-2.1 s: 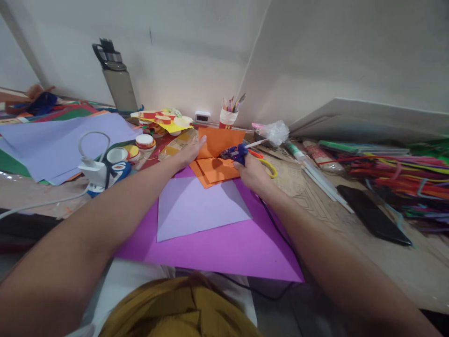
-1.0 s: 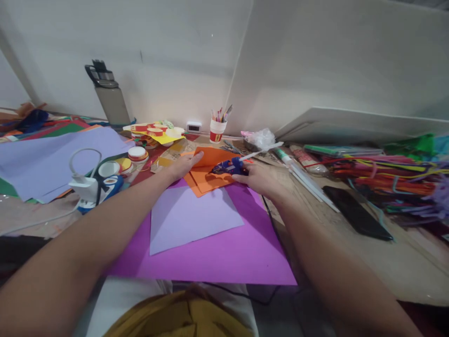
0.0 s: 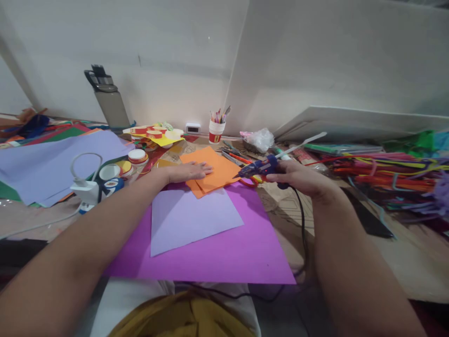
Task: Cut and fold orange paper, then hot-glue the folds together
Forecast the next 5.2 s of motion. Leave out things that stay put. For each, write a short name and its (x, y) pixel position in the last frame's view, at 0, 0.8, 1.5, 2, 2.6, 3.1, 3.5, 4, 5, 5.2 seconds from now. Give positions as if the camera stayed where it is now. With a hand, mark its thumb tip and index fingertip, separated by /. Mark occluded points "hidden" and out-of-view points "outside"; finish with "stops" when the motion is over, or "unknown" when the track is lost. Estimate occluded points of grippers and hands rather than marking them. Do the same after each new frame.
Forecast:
blue hot glue gun: (262, 168) (250, 143) (231, 141) (227, 146) (218, 142) (209, 138) (218, 145) (221, 147) (225, 140) (224, 141)
folded orange paper: (214, 171) (215, 162) stops
scissors with red and yellow handles: (246, 178) (246, 178) (246, 178) (251, 170) (293, 169) (287, 183) (274, 173) (276, 176) (299, 188) (299, 188)
left hand: (206, 174)/(213, 174) (236, 159)/(239, 161) (238, 160)/(237, 160) (234, 163)/(233, 161) (226, 157)/(227, 155) (222, 154)/(221, 151) (228, 160)/(225, 157) (230, 162)/(227, 160) (231, 159)/(230, 162) (230, 160)/(229, 163)
right hand: (263, 177)/(260, 172) (242, 156)/(249, 146) (248, 155)/(239, 157) (243, 181)/(246, 173) (273, 181)/(276, 164) (270, 179)/(267, 186) (260, 165)/(260, 180) (259, 167)/(267, 181) (265, 168)/(260, 169) (248, 169)/(246, 171)

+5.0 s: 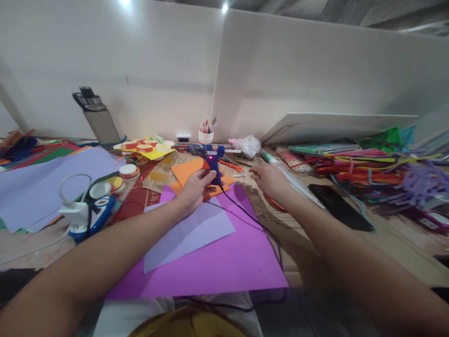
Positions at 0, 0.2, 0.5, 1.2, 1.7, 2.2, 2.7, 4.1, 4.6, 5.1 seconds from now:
blue hot glue gun: (210, 154) (210, 155) (208, 155) (211, 155) (233, 152) (248, 166) (240, 177) stops
folded orange paper: (201, 176) (201, 176) (201, 176) (201, 176) (201, 176) (208, 182) (204, 184) (191, 186) (194, 188) (196, 188)
left hand: (218, 170)/(219, 173) (217, 170)/(218, 173) (216, 169)/(218, 172) (218, 170)/(220, 170) (221, 173)/(226, 179) (214, 201)/(207, 184) (208, 199)/(205, 187) (186, 163)/(193, 180) (189, 177)/(193, 186) (192, 183)/(188, 187)
right hand: (254, 175)/(250, 175) (238, 176)/(237, 178) (240, 173)/(239, 176) (231, 179)/(228, 177) (227, 173)/(230, 176) (248, 174)/(247, 185) (242, 181)/(249, 187) (206, 180)/(214, 192) (207, 190)/(205, 194) (208, 189)/(207, 179)

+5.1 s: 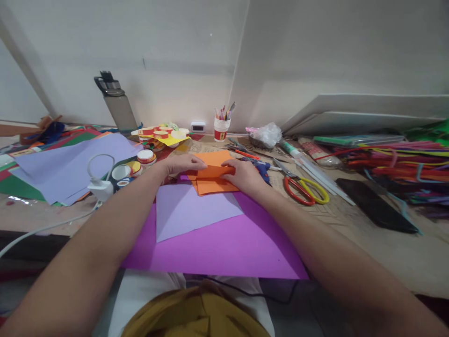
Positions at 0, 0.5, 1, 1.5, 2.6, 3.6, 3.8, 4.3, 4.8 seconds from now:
blue hot glue gun: (260, 168) (260, 168) (272, 153) (260, 146) (227, 167) (222, 167) (229, 169) (230, 166) (238, 167)
folded orange paper: (214, 171) (218, 165) stops
left hand: (207, 168)/(202, 173) (204, 154)/(204, 155) (208, 167)/(207, 165) (209, 162)/(202, 166) (206, 158)/(204, 163) (207, 158)/(205, 163) (207, 159)/(205, 163) stops
right hand: (223, 176)/(222, 166) (260, 152)/(264, 159) (267, 162)/(266, 162) (252, 164)/(252, 155) (230, 178)/(229, 170) (225, 178)/(222, 169) (230, 179)/(228, 173) (233, 177)/(231, 172) (240, 179)/(239, 175)

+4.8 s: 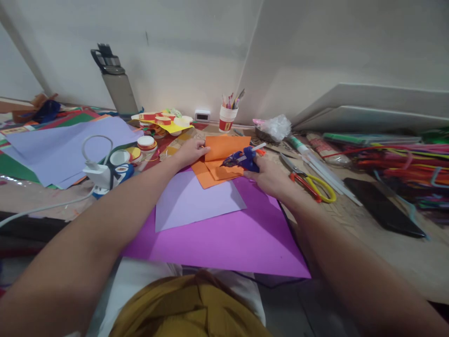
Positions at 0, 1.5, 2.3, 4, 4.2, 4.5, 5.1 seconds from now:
blue hot glue gun: (243, 159) (259, 151) (255, 152) (237, 161) (243, 158) (241, 157) (247, 153)
right hand: (244, 171)/(243, 167) (257, 162)/(257, 155) (254, 160)/(253, 159) (238, 169)/(236, 166) (245, 166)/(244, 164) (243, 165)/(242, 164) (247, 161)/(248, 158)

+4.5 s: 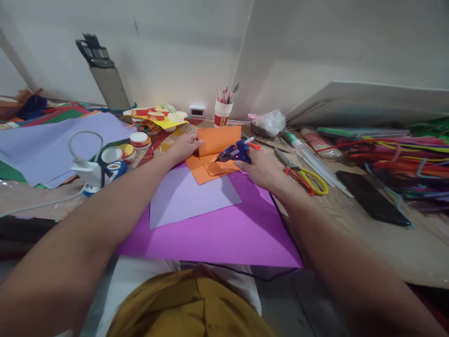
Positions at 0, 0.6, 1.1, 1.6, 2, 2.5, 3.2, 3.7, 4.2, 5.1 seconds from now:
blue hot glue gun: (236, 153) (242, 148) (248, 149) (255, 147) (256, 145) (258, 147) (255, 151) (283, 146) (278, 151) (268, 159)
left hand: (202, 143)/(204, 145) (202, 143)/(204, 146) (202, 143)/(203, 146) (202, 143)/(202, 147) (202, 143)/(201, 148) (202, 143)/(202, 147) (202, 142)/(203, 145) (202, 139)/(202, 142) (203, 153)/(200, 153) (214, 174)/(217, 153)
right hand: (238, 161)/(237, 159) (241, 156)/(242, 154) (245, 157)/(244, 154) (252, 154)/(251, 150) (252, 154)/(254, 151) (253, 155)/(256, 151) (253, 155)/(255, 156) (276, 146)/(277, 150) unknown

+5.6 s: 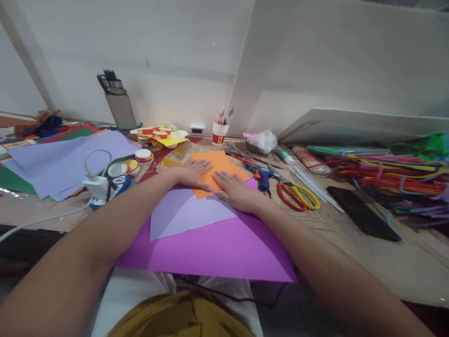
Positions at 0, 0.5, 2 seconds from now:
left hand: (212, 190)/(213, 165) (213, 189)/(212, 165) (217, 178)/(218, 181)
right hand: (214, 190)/(215, 175) (218, 189)/(224, 176) (226, 185)/(221, 182)

